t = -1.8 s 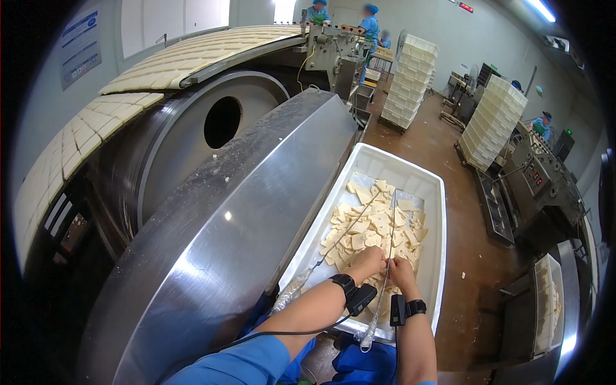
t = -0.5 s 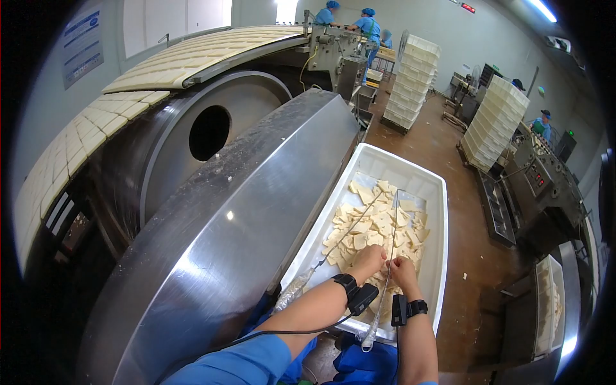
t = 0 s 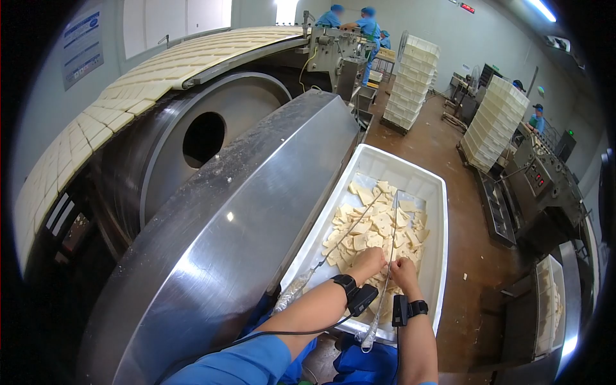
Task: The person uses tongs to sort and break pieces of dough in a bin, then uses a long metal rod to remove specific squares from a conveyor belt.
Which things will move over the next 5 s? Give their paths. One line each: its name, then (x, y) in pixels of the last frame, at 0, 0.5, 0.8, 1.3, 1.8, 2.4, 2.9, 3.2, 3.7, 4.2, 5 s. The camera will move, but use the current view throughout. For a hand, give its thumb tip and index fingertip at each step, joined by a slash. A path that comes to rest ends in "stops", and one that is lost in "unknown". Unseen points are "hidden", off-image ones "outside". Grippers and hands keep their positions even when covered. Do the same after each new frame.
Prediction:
long metal hook rod: (390, 265) (390, 265) (390, 265) (390, 264) (391, 265) (386, 261) (386, 261) (386, 263) (424, 313) (450, 376) hidden
left hand: (385, 261)/(380, 262) (384, 260)/(378, 258) (385, 260)/(378, 261) (386, 263)/(384, 264) (387, 262)/(384, 263) (383, 264)/(377, 265) (382, 258)/(375, 261) (382, 250)/(381, 257) (424, 287)/(423, 292) (444, 364)/(453, 352) (426, 351)/(423, 343)
right hand: (392, 263)/(394, 267) (393, 263)/(395, 269) (393, 262)/(395, 270) (393, 258)/(393, 270) (391, 259)/(391, 268) (389, 263)/(389, 267) (390, 265)/(388, 265) (393, 268)/(393, 268) (406, 370)/(388, 363) outside unknown

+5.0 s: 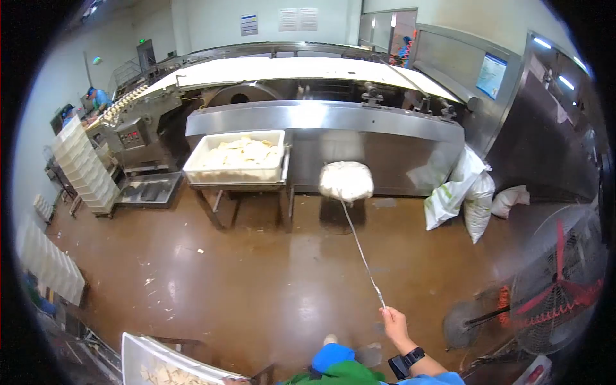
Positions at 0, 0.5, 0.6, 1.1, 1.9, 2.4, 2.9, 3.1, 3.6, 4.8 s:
long metal hook rod: (363, 255) (445, 180) (444, 167) (444, 118) (423, 90) (422, 90) (435, 91) (436, 92) (444, 97) (449, 95)
stool with white padded seat: (346, 181) (346, 181) (346, 181) (346, 181) (346, 181) (346, 181) (346, 181) (346, 181) (346, 181) (333, 185)
left hand: (248, 380)/(243, 378) (280, 322)/(279, 325) (286, 306)/(285, 312) (413, 93)/(423, 108) (440, 64)/(451, 73) (419, 59)/(431, 67) (375, 89)/(381, 90) (366, 105)/(370, 107) (361, 135)/(364, 135) (368, 173)/(371, 175)
right hand: (383, 311)/(381, 309) (455, 244)/(453, 238) (457, 226)/(455, 221) (457, 149)/(457, 145) (441, 110)/(439, 106) (442, 108)/(440, 104) (446, 109)/(446, 106) (448, 109)/(449, 108) (455, 114)/(456, 113) (460, 114)/(460, 111)

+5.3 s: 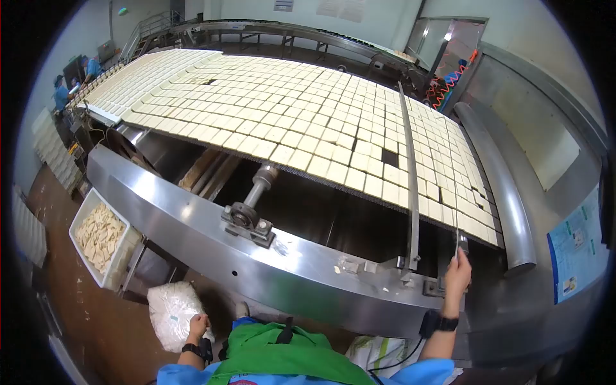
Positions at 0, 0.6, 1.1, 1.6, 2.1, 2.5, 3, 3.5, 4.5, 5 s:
long metal hook rod: (454, 188) (407, 139) (407, 122) (412, 131) (373, 117) (209, 120) (141, 131) (155, 126) (172, 135) (169, 140)
pale dough square: hidden hidden (395, 94) (391, 91) (330, 48) (171, 72) (89, 155) hidden hidden hidden
left hand: (206, 313)/(208, 315) (241, 148)/(249, 144) (329, 145)/(338, 144) (334, 141)/(336, 141) (288, 99)/(292, 98) (171, 100)/(182, 97) (86, 152)/(88, 151) (93, 169)/(92, 169) (173, 104)/(173, 106) (182, 106)/(183, 107)
right hand: (457, 258)/(461, 249) (410, 177)/(416, 173) (415, 164)/(417, 161) (420, 172)/(422, 170) (376, 193)/(383, 189) (202, 190)/(215, 187) (134, 174)/(143, 169) (129, 172)/(133, 162) (122, 189)/(126, 180) (115, 188)/(119, 178)

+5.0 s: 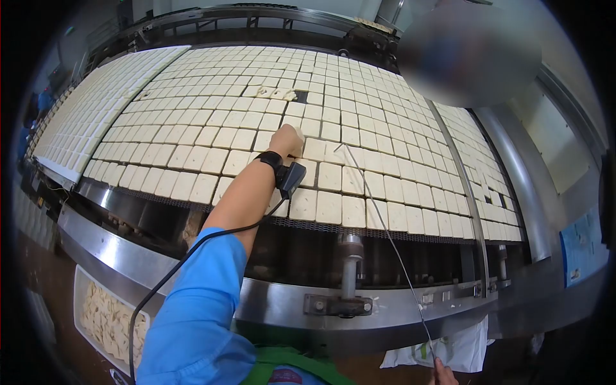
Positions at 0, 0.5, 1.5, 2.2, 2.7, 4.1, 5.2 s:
long metal hook rod: (395, 248) (386, 254) (282, 279) (318, 269) (251, 191) (225, 164) (159, 179)
pale dough square: (297, 141) (290, 143) (204, 137) hidden hidden hidden hidden
torn dough square: (265, 92) (265, 92) (265, 92) (265, 92) (265, 92) (263, 81) (60, 215)
left hand: (299, 144)/(293, 142) (282, 126)/(283, 131) (186, 127)/(198, 126) (72, 273)/(73, 277) (123, 255)/(113, 248) (104, 237)/(97, 232) (52, 213)/(51, 208)
right hand: (438, 370)/(439, 359) (428, 381)/(428, 371) outside outside (284, 317)/(286, 299) (243, 286)/(254, 269) (162, 346)/(166, 334)

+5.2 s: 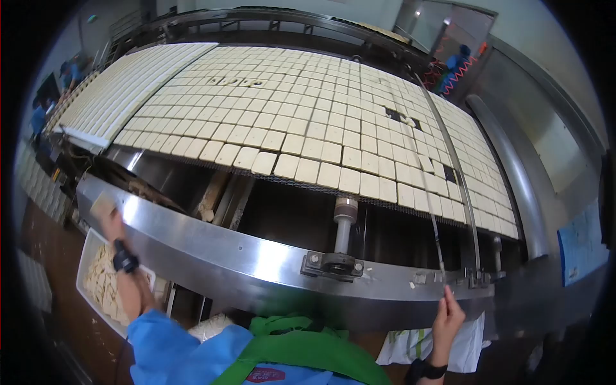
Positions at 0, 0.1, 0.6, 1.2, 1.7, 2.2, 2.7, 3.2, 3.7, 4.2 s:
long metal hook rod: (425, 191) (442, 198) (430, 184) (423, 183) (407, 174) (382, 148) (264, 120) (237, 156) (247, 117) (248, 122)
torn dough square: (103, 206) (83, 241) hidden hidden hidden hidden hidden hidden hidden hidden
crumpled dough piece: (409, 121) (409, 121) (409, 121) (409, 121) (401, 114) (355, 71) (207, 88) (193, 90) (251, 98) hidden
left hand: (114, 207)/(109, 199) (91, 236)/(92, 231) (164, 241)/(153, 238) (175, 230)/(158, 226) (165, 226)/(150, 222) (156, 222)/(143, 219) (126, 152)/(129, 149) (179, 111)/(179, 104) (232, 94)/(231, 84) (226, 76)/(227, 80)
right hand: (441, 301)/(445, 289) (450, 292)/(455, 280) (438, 262)/(442, 252) (428, 256)/(432, 248) (410, 248)/(415, 236) (385, 242)/(394, 231) (306, 262)/(312, 246) (258, 236)/(265, 228) (232, 201)/(239, 186) (228, 194)/(238, 184)

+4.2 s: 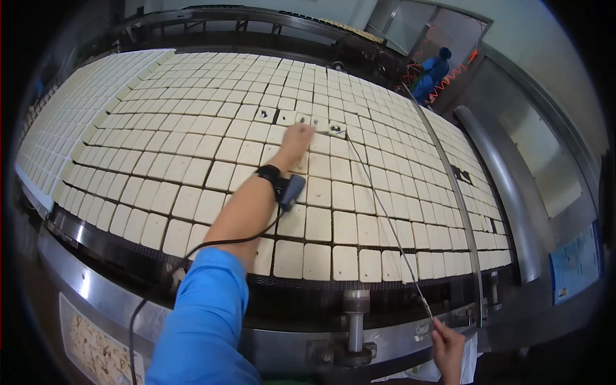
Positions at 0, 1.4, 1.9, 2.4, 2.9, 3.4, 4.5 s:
long metal hook rod: (392, 229) (361, 249) (349, 256) (335, 249) (329, 259) (220, 260) (103, 249)
crumpled dough piece: hidden (131, 336) (126, 337) (118, 334) (111, 327) (130, 234) hidden
torn dough square: (336, 129) (326, 124) (310, 121) (305, 114) (291, 108) (196, 69) hidden
left hand: (311, 128)/(309, 133) (111, 329)/(112, 331) (104, 329)/(105, 332) (96, 326)/(97, 327) (87, 316)/(89, 316) (71, 229)/(85, 227) (72, 340)/(74, 340)
right hand: (434, 334)/(436, 321) (402, 340)/(401, 326) (408, 346)/(409, 331) (382, 345)/(383, 331) (377, 364)/(377, 345) outside outside

